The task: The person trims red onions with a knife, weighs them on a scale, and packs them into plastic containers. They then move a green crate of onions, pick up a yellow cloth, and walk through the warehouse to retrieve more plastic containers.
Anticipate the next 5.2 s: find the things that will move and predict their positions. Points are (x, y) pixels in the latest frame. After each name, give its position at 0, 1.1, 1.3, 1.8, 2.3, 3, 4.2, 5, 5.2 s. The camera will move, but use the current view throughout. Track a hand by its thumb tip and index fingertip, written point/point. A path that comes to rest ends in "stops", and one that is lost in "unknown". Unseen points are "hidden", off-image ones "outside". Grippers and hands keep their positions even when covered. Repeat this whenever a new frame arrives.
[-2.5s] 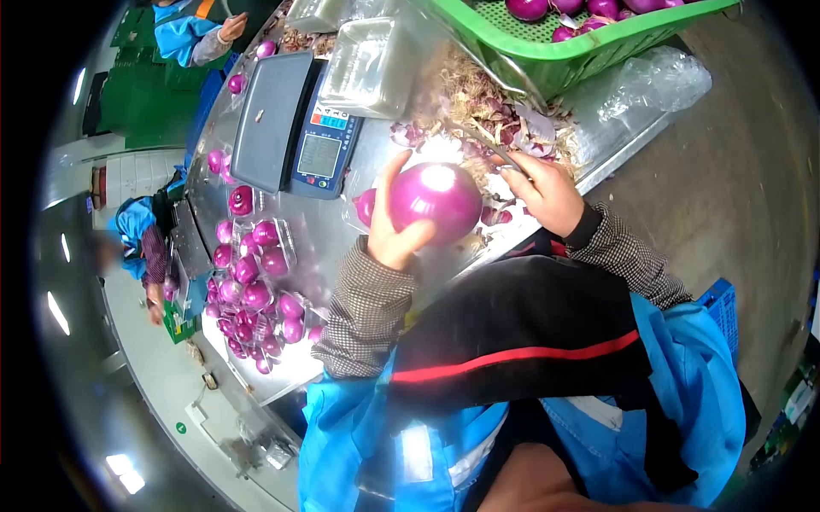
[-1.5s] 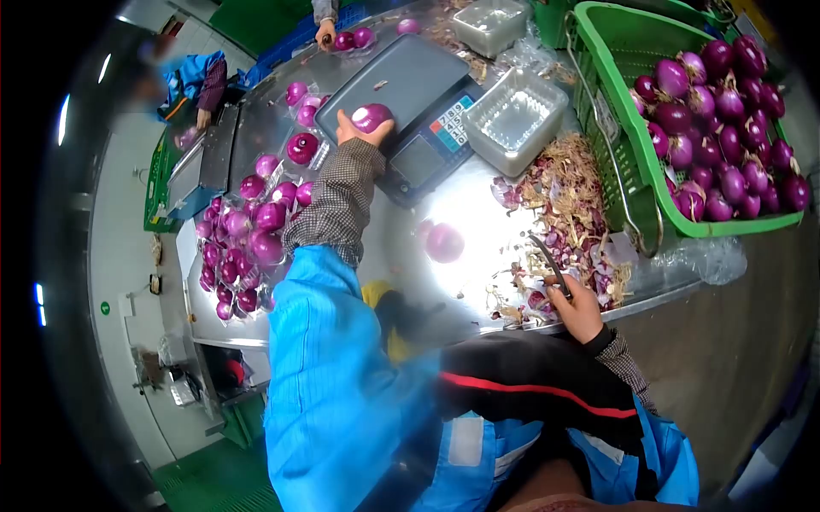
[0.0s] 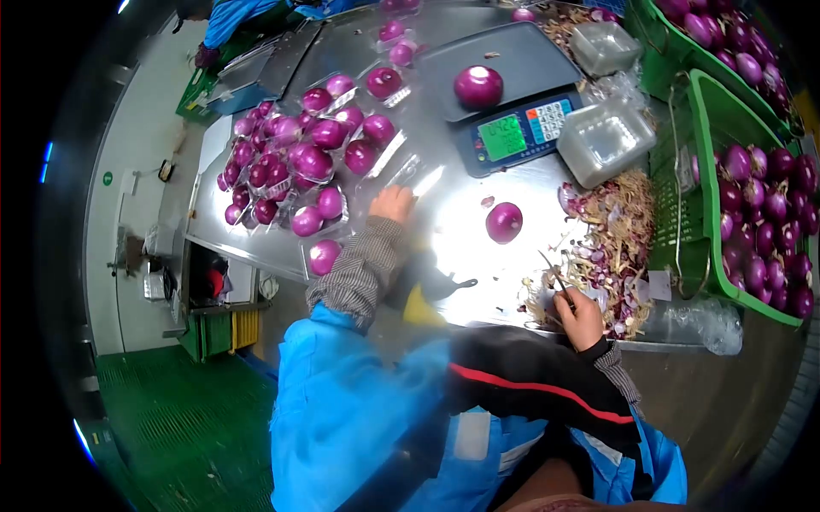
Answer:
curved knife: (559, 280) (553, 270) hidden hidden hidden hidden (653, 280) (628, 299) (627, 293)
large peeled red onion: (478, 86) (399, 163) (405, 176) hidden hidden hidden (399, 181) stops
red onion: hidden hidden hidden hidden (804, 220) (807, 220) (633, 280) (620, 282) (621, 291)
left hand: (413, 202)/(410, 195) (413, 175)/(386, 143) (418, 173)/(402, 150) (763, 216)/(790, 204) (797, 226)/(809, 202) (807, 234)/(803, 198) (634, 284)/(638, 253) (622, 306)/(631, 263) (623, 314)/(631, 271)
right hand: (559, 299)/(562, 296) (553, 287)/(557, 287) (556, 297)/(560, 294) (625, 331)/(624, 327) (669, 353)/(666, 352) (670, 355)/(668, 355) (650, 309)/(657, 297) (634, 319)/(647, 302) (633, 315)/(646, 298)

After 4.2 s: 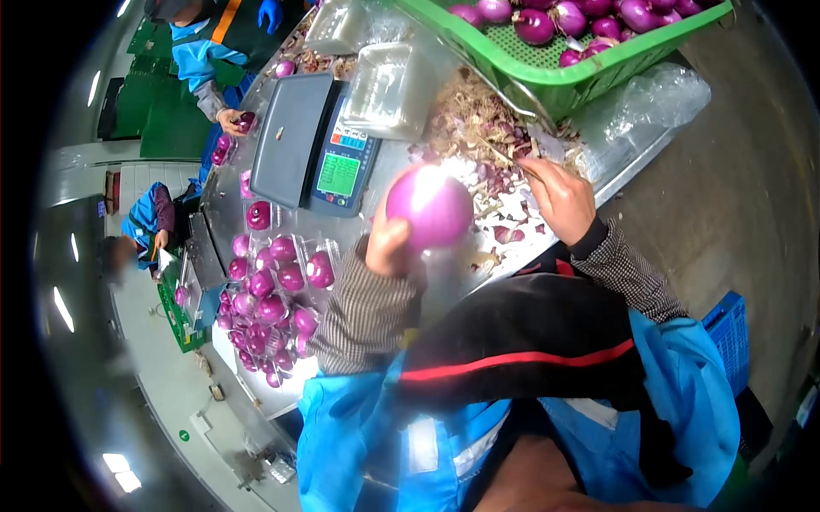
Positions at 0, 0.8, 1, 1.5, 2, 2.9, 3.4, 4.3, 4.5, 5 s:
curved knife: (502, 155) (478, 206) (479, 199) (486, 206) (508, 157) (456, 227) (449, 203) (384, 207) (378, 211) (371, 211)
small peeled red onion: (391, 226) (391, 226) (391, 226) (391, 226) (391, 226) (415, 254) (421, 259) (241, 213) (232, 217) (231, 233)
red onion: (429, 207) (453, 205) (457, 212) (447, 210) (451, 210) (439, 241) (428, 230) (220, 210) (213, 213) (217, 242)
clear plastic container: (385, 231) (385, 231) (385, 231) (385, 231) (385, 231) (432, 251) (432, 245) (235, 210) (226, 214) (227, 238)
left hand: (401, 227)/(432, 170) (475, 220)/(450, 177) (478, 228)/(452, 184) (481, 226)/(440, 187) (482, 227)/(435, 186) (381, 257)/(376, 260) (388, 250)/(392, 247) (233, 233)/(234, 230) (226, 235)/(228, 233) (229, 236)/(231, 239)
right hand: (531, 179)/(526, 161) (512, 211)/(501, 187) (514, 205)/(502, 182) (509, 209)/(497, 181) (506, 197)/(502, 179) (456, 241)/(464, 228) (453, 230)/(452, 221) (389, 230)/(393, 232) (382, 232)/(387, 232) (375, 231)/(379, 231)

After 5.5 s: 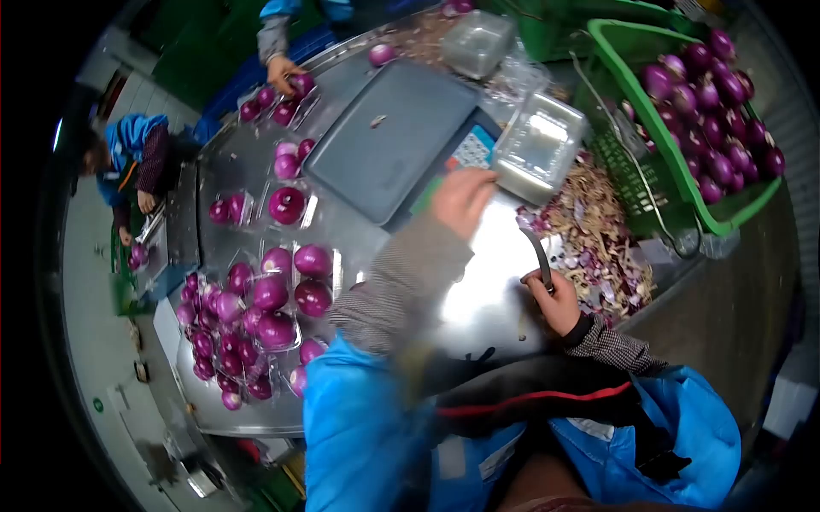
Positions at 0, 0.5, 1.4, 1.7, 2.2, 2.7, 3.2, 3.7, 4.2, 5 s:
curved knife: (541, 259) (606, 282) hidden hidden hidden hidden (667, 298) (574, 340) (577, 324) (611, 285)
large dark red onion: hidden hidden (710, 65) (710, 65) (709, 65) (761, 94) (652, 280) (562, 363) (553, 367) (590, 349)
clear plastic container: hidden (548, 135) (557, 283) (557, 283) (557, 283) (557, 283) hidden hidden hidden hidden
left hand: (483, 184)/(483, 172) (563, 183)/(548, 172) (692, 153)/(700, 111) (704, 82)/(721, 49) (697, 75)/(713, 50) (767, 97)/(747, 70) (662, 298)/(631, 239) (580, 383)/(541, 335) (572, 379)/(529, 345) (586, 358)/(566, 317)
right hand: (530, 283)/(527, 279) (598, 301)/(593, 293) (657, 294)/(655, 287) (673, 289)/(672, 283) (688, 282)/(687, 277) (692, 295)/(695, 286) (680, 305)/(682, 291) (603, 338)/(583, 332) (602, 328)/(584, 319) (618, 312)/(594, 313)

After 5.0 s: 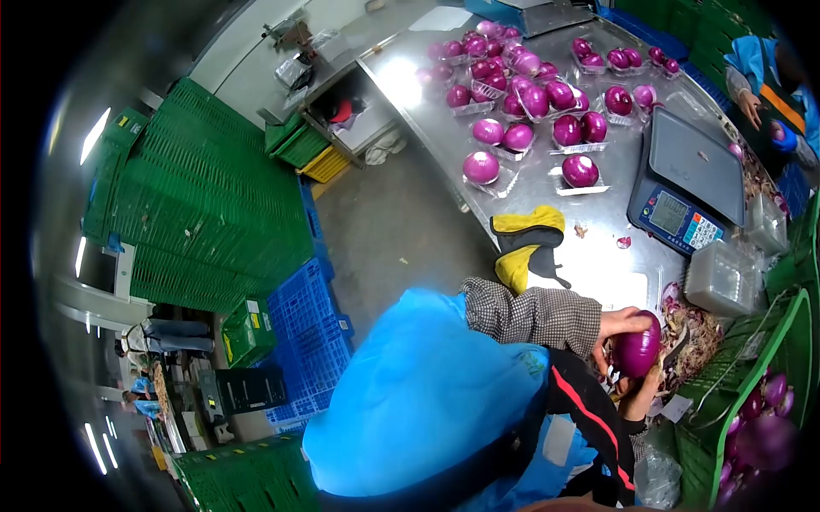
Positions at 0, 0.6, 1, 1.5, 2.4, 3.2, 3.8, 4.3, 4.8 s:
curved knife: (674, 351) (667, 347) (673, 373) (699, 364) hidden (686, 382) (664, 368) (650, 290) (682, 284)
large dark red onion: (635, 343) (656, 331) (678, 352) (668, 374) (628, 369) (651, 372) (638, 362) (631, 286) (625, 276)
left hand: (649, 324)/(647, 318) (651, 345)/(666, 294) (668, 370)/(691, 311) (650, 388)/(691, 341) (623, 374)/(646, 350) (621, 390)/(681, 345) (620, 387)/(660, 344) (606, 298)/(625, 262) (607, 243)/(608, 252)
right hand: (656, 366)/(643, 352) (660, 373)/(674, 362) (661, 390)/(675, 384) (687, 390)/(674, 361) (642, 389)/(656, 374) (667, 389)/(670, 382) (650, 378)/(645, 364) (645, 303)/(656, 293) (667, 293)/(671, 293)

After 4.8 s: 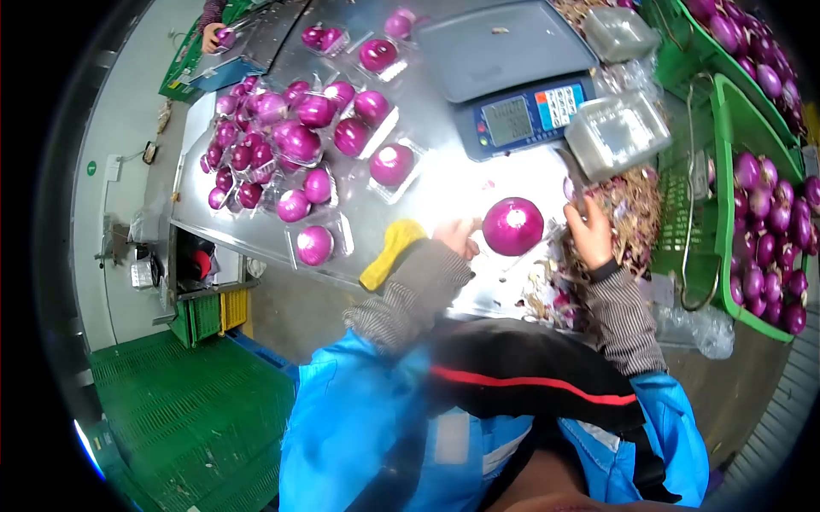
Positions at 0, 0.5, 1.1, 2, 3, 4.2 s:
curved knife: (575, 186) (522, 211) (516, 201) (452, 319) (250, 361) (181, 273)
large dark red onion: (512, 227) (347, 43) (316, 49) hidden hidden hidden
clear plastic container: (511, 234) (346, 44) (318, 51) hidden hidden hidden
left hand: (468, 217)/(478, 219) (328, 62)/(336, 63) (335, 68)/(333, 69) (410, 368)/(410, 357) (269, 373)/(272, 367) (168, 305)/(170, 310)
right hand: (567, 209)/(571, 202) (517, 228)/(520, 228) (511, 219)/(513, 220) (462, 340)/(464, 338) (255, 366)/(257, 362) (180, 277)/(182, 274)

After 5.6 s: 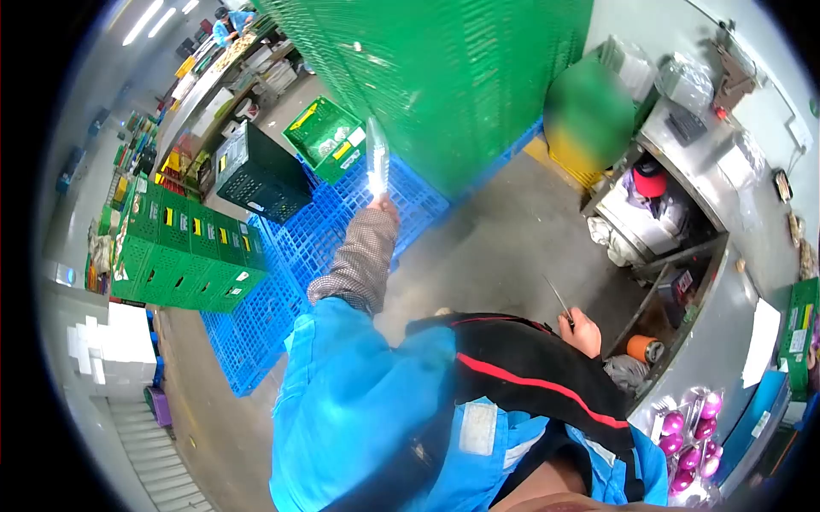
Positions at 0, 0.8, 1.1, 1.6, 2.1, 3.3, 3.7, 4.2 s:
curved knife: (561, 305) (434, 262) (456, 242) (456, 235) hidden hidden hidden (360, 276)
ribbed clear plastic tray: (377, 157) (233, 152) (232, 135) (241, 126) (234, 152) hidden hidden hidden
left hand: (382, 189)/(381, 201) (247, 155)/(254, 158) (247, 137)/(255, 142) (253, 120)/(258, 128) (245, 153)/(246, 161) (354, 211)/(357, 215) (338, 206)/(342, 206) (445, 314)/(460, 304)
right hand: (560, 318)/(566, 317) (438, 272)/(446, 270) (454, 249)/(462, 246) (450, 238)/(456, 236) (371, 199)/(379, 199) (352, 215)/(363, 216) (371, 256)/(382, 262) (352, 304)/(372, 297)

